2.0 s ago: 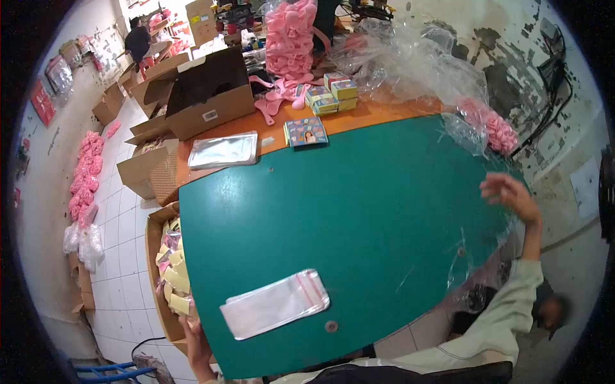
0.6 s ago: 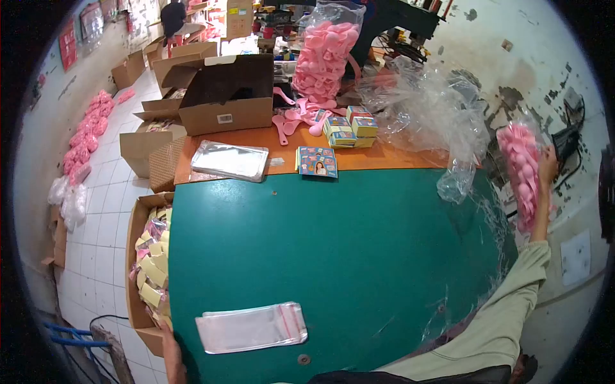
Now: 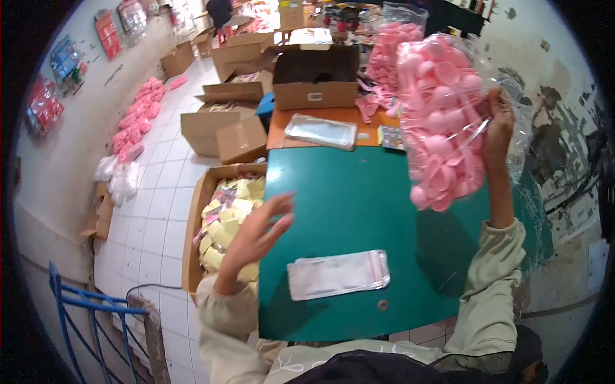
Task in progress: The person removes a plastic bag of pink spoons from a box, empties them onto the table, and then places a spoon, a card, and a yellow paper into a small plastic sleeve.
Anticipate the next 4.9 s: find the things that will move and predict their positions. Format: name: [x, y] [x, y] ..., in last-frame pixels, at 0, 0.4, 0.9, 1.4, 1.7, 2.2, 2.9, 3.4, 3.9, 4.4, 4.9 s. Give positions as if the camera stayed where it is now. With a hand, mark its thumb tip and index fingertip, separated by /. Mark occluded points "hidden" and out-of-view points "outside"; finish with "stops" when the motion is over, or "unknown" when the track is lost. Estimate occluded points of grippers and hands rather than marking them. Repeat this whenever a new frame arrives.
clear plastic bag of pink spoons: [442, 120] [316, 149] [290, 152] [303, 166] [309, 179] [304, 174] stops
left hand: [289, 219]/[286, 194] [275, 144]/[254, 128] [237, 138]/[251, 122] [276, 156]/[273, 141] [236, 152]/[233, 141] [341, 200]/[341, 185] [353, 210]/[348, 194] [348, 207]/[344, 199] [348, 211]/[343, 203] [350, 211]/[346, 202] [353, 219]/[349, 212]
right hand: [492, 90]/[488, 97] [364, 126]/[361, 124] [462, 151]/[459, 144] [351, 190]/[353, 156] [365, 163]/[371, 163] [377, 182]/[376, 164] [362, 205]/[360, 190] [363, 207]/[360, 194] [358, 212]/[356, 198] [366, 209]/[368, 203] [360, 216]/[363, 211]

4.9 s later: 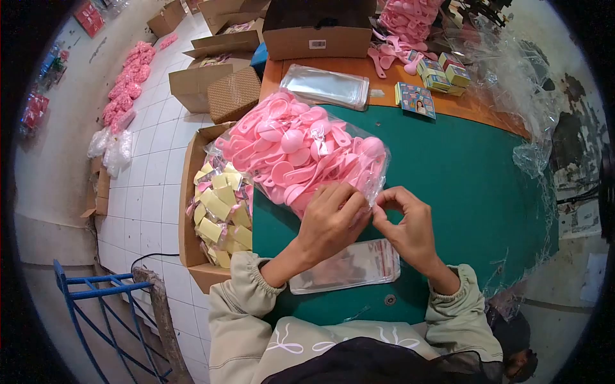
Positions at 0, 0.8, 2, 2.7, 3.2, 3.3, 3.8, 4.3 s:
left hand: [366, 211]/[361, 205] [365, 206]/[367, 181] [370, 209]/[367, 202] [365, 217]/[357, 214] [365, 216]/[356, 215] [363, 216]/[357, 213] [367, 226]/[380, 201] [372, 217]/[379, 204]

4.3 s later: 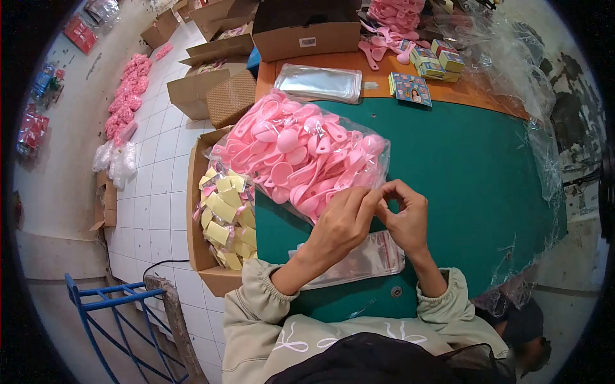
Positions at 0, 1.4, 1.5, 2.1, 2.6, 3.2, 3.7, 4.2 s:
left hand: [370, 208]/[375, 193] [365, 211]/[361, 203] [365, 211]/[364, 201] [369, 215]/[375, 198] [367, 211]/[362, 203] [366, 216]/[373, 199] [357, 213]/[360, 197] [361, 235]/[376, 222]
right hand: [376, 201]/[379, 196] [371, 205]/[375, 200] [374, 203]/[378, 199] [370, 209]/[381, 203] [371, 207]/[378, 201] [369, 210]/[374, 201] [382, 200]/[384, 191] [415, 177]/[418, 164]

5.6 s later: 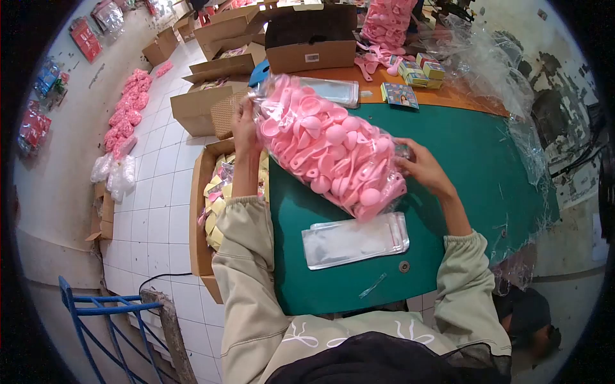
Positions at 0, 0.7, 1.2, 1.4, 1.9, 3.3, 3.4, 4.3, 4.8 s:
clear plastic bag of pink spoons: [327, 149] [313, 132] [314, 134] [312, 137] [315, 139] [311, 137] [312, 137] [308, 136] [312, 139]
bunch of pink spoons: hidden hidden [382, 168] [401, 149] [439, 132] [450, 97] stops
bunch of pink spoons: hidden hidden hidden hidden hidden [406, 150] [416, 150] [441, 114] [441, 114]
left hand: [245, 99]/[254, 97] [246, 116]/[246, 108] [247, 113]/[241, 108] [247, 116]/[244, 110] stops
right hand: [394, 161]/[393, 141] [384, 171]/[366, 160] [400, 184]/[399, 171] [409, 181]/[407, 180] [442, 154]/[444, 148] [405, 175]/[409, 174] [413, 172]/[416, 176] [373, 164]/[358, 145] [389, 177]/[386, 156]

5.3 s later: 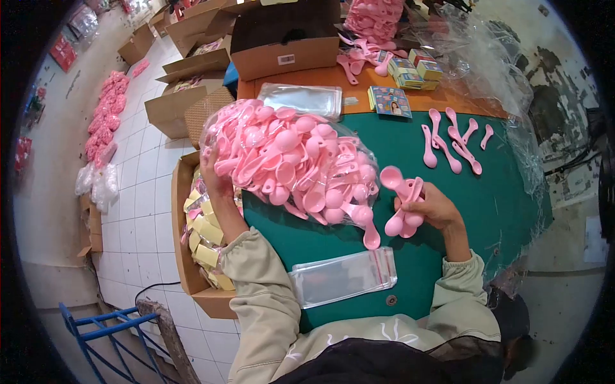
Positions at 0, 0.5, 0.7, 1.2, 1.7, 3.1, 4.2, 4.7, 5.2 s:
bunch of pink spoons: [404, 203] [448, 161] [448, 156] [448, 156] [448, 156] hidden hidden hidden hidden
bunch of pink spoons: hidden hidden hidden [361, 190] [383, 203] [437, 144] [437, 144] [437, 144] hidden
bunch of pink spoons: hidden hidden hidden hidden hidden [382, 216] [416, 206] [415, 198] [441, 144]
left hand: [216, 145]/[212, 133] [216, 146]/[212, 135] [213, 142]/[206, 128] [209, 143]/[225, 133] stops
right hand: [401, 209]/[397, 197] [446, 155]/[450, 143] [382, 211]/[373, 193] [371, 200]/[367, 189] [391, 208]/[386, 193] [378, 226]/[372, 199] [393, 199]/[398, 175] [425, 210]/[425, 187] [438, 169]/[431, 156]

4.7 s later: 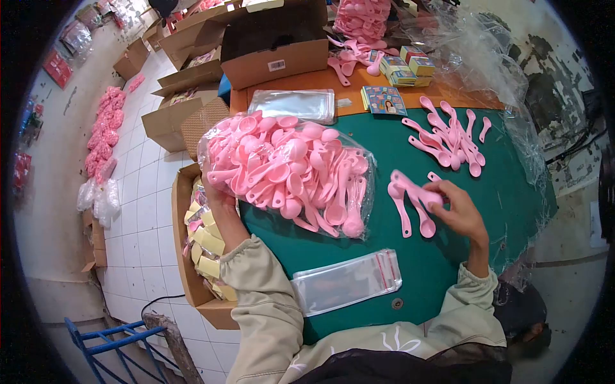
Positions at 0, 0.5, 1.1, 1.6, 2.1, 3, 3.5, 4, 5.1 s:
bunch of pink spoons: [415, 197] [438, 139] [444, 142] [444, 142] [444, 142] hidden hidden hidden hidden
bunch of pink spoons: hidden hidden hidden [366, 208] [360, 196] [440, 142] stops
bunch of pink spoons: hidden hidden hidden hidden hidden hidden [365, 202] [381, 205] [384, 221]
right hand: [426, 209]/[424, 185] [437, 165]/[429, 152] [367, 207]/[348, 197] [386, 217]/[381, 207] [373, 204]/[364, 190] [354, 185]/[338, 170] [378, 213]/[377, 198] [387, 217]/[383, 198] [397, 227]/[385, 210]

